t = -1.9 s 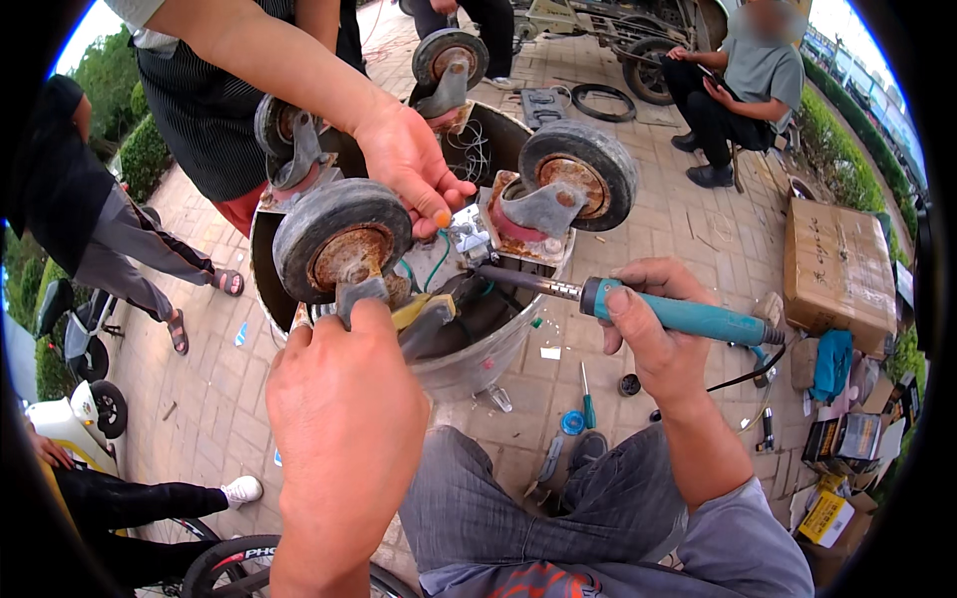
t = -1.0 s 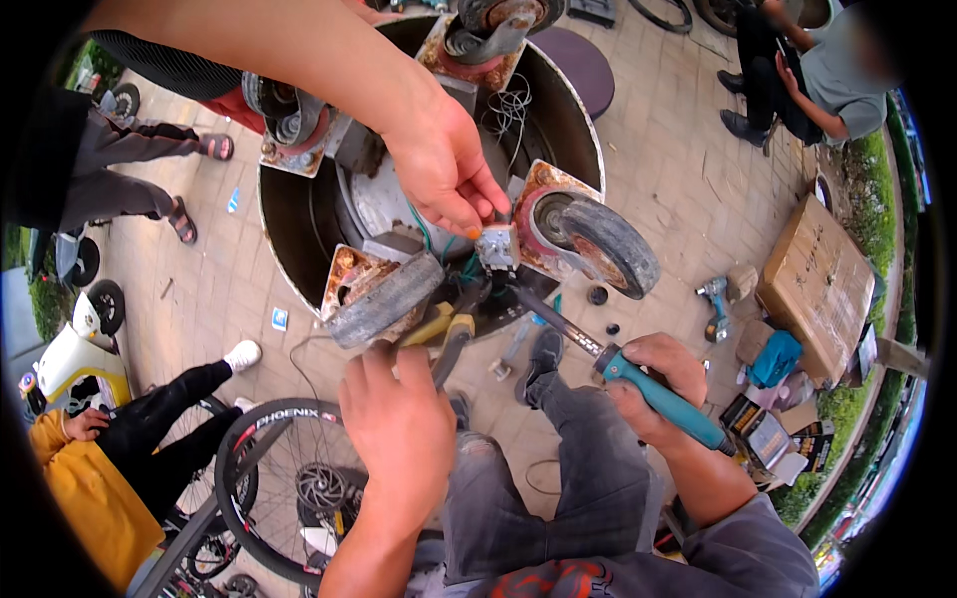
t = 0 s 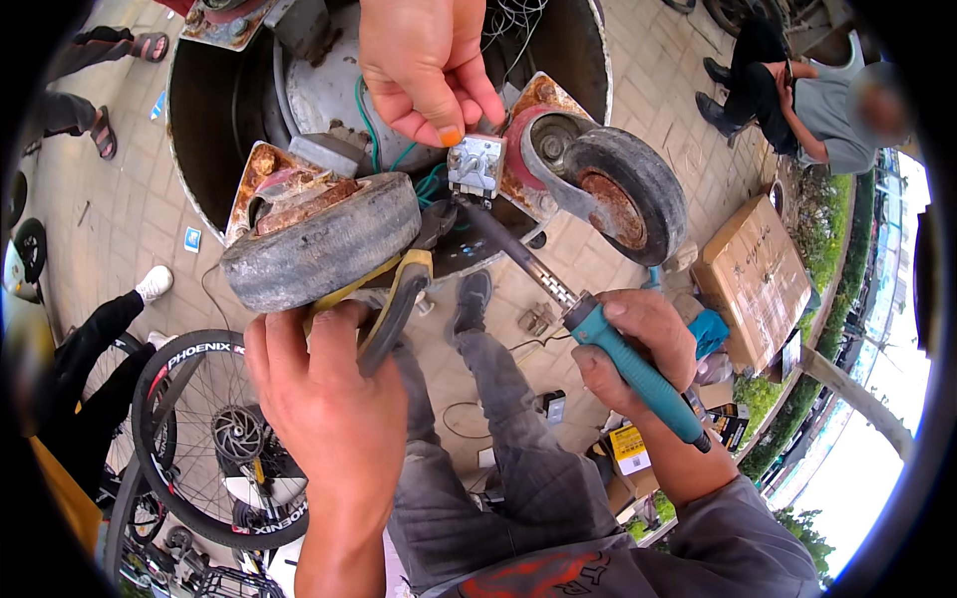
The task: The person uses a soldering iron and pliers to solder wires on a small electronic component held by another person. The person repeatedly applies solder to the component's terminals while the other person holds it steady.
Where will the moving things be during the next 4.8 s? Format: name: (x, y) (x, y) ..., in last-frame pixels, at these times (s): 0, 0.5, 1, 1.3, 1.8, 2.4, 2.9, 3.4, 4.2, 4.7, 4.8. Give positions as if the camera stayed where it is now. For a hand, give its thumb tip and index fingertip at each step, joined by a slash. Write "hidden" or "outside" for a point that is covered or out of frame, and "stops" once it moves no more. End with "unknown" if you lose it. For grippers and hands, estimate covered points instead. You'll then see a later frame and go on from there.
teal-handled soldering iron: (595, 326) (601, 313) (604, 308) (604, 312) (606, 302) (620, 293) (616, 289) (613, 292) (616, 289) (610, 283) (609, 283)
yellow-handled pliers: (398, 275) (399, 269) (406, 261) (403, 260) (401, 261) (404, 255) stops
left hand: (352, 348)/(348, 317) (359, 350)/(357, 319) (365, 338)/(362, 304) (366, 336)/(361, 305) (374, 352)/(364, 303) (364, 336)/(361, 300) (373, 342)/(370, 296) (373, 341)/(370, 293) (370, 335)/(368, 292) (372, 343)/(368, 292) (370, 343)/(366, 291)
right hand: (570, 355)/(605, 311) (579, 341)/(613, 293) (583, 330)/(615, 289) (582, 337)/(615, 292) (585, 326)/(617, 281) (598, 314)/(624, 266) (583, 314)/(616, 257) (580, 318)/(614, 265) (583, 316)/(618, 261) (576, 305)/(611, 253) (578, 306)/(611, 253)

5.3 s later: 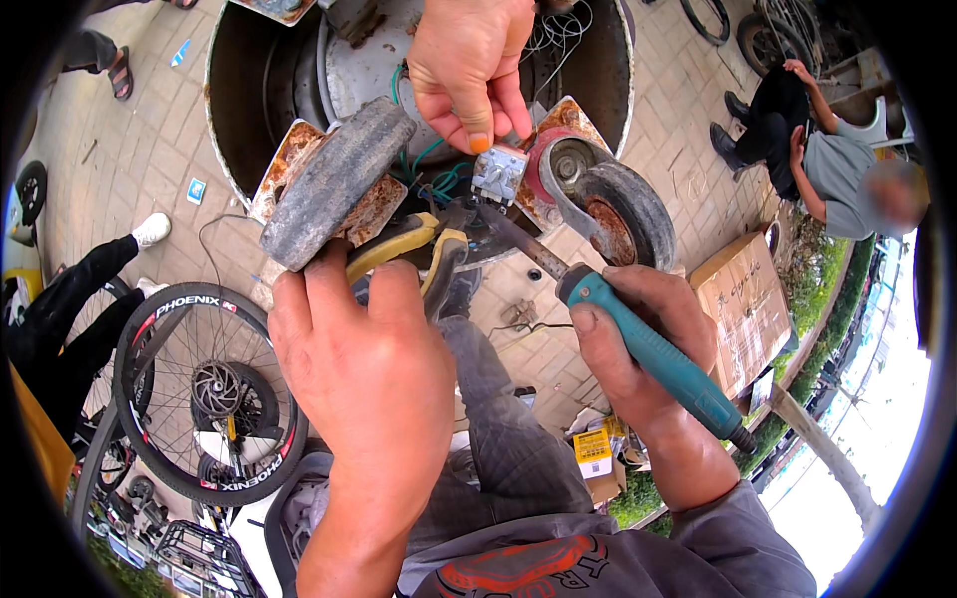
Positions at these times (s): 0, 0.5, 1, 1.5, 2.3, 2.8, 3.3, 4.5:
teal-handled soldering iron: (601, 303) (604, 304) (607, 300) (610, 293) (610, 294) (623, 307) (620, 310) (620, 369)
right hand: (573, 319)/(608, 276) (579, 321)/(615, 281) (583, 318)/(617, 279) (586, 307)/(620, 266) (585, 309)/(623, 265) (603, 331)/(642, 287) (603, 334)/(643, 292) (608, 403)/(641, 357)

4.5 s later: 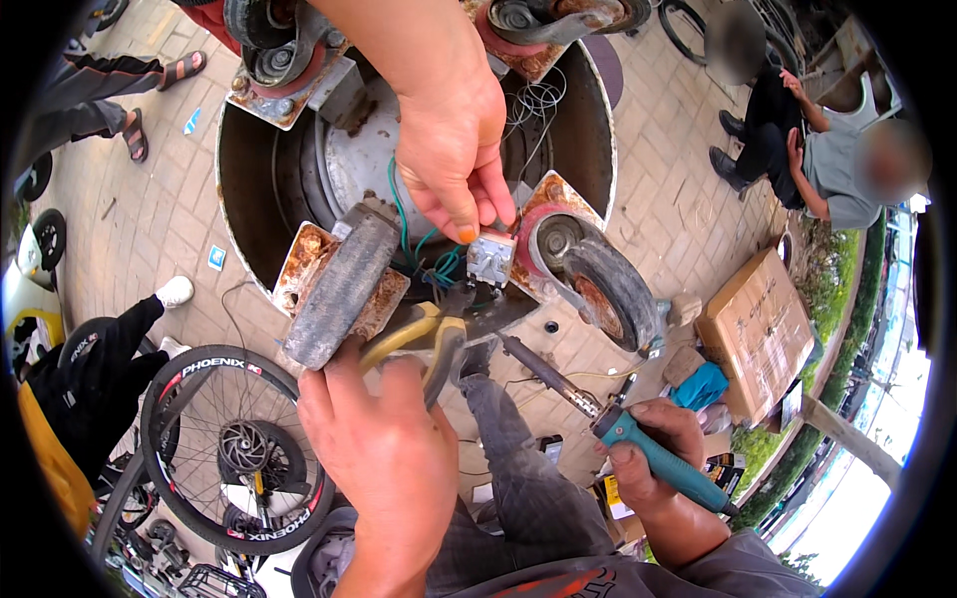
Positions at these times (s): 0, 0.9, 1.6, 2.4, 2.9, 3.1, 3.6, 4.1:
teal-handled soldering iron: (616, 426) (618, 431) (611, 437) (609, 447) (606, 452) (600, 453) (591, 462) (580, 472)
yellow-handled pliers: (431, 330) (430, 329) (429, 330) (428, 332) (423, 336) (419, 340) (401, 348) (397, 347)
left hand: (406, 403)/(404, 370) (405, 405)/(402, 369) (406, 407)/(401, 365) (396, 398)/(389, 351) (393, 404)/(392, 365) (391, 407)/(390, 373) (373, 414)/(378, 384) (361, 408)/(361, 368)
right hand: (606, 458)/(636, 413) (606, 463)/(639, 416) (600, 469)/(631, 422) (595, 478)/(629, 430) (592, 482)/(627, 435) (587, 488)/(622, 438) (580, 495)/(611, 448) (567, 502)/(600, 460)

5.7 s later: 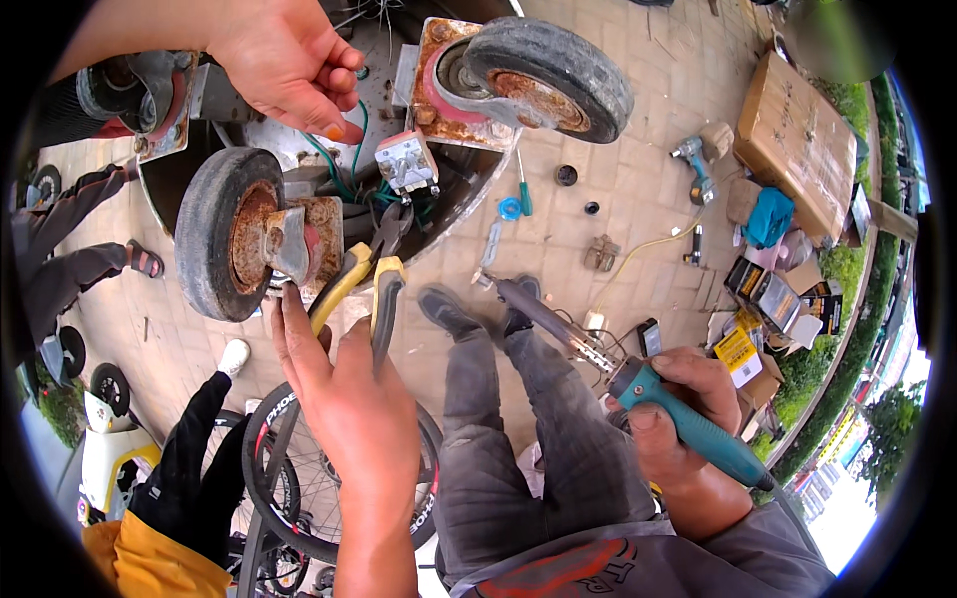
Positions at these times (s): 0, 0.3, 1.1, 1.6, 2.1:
teal-handled soldering iron: (640, 387) (672, 382) (736, 319) (687, 299) (657, 221)
yellow-handled pliers: (369, 274) (364, 285) (472, 399) (512, 320) (542, 189)
left hand: (367, 349)/(359, 325) (366, 362)/(356, 337) (471, 419)/(472, 419) (509, 356)/(497, 363) (534, 217)/(531, 214)
right hand: (621, 422)/(659, 366) (659, 421)/(688, 363) (735, 313)/(739, 305) (684, 288)/(687, 287) (654, 204)/(652, 206)

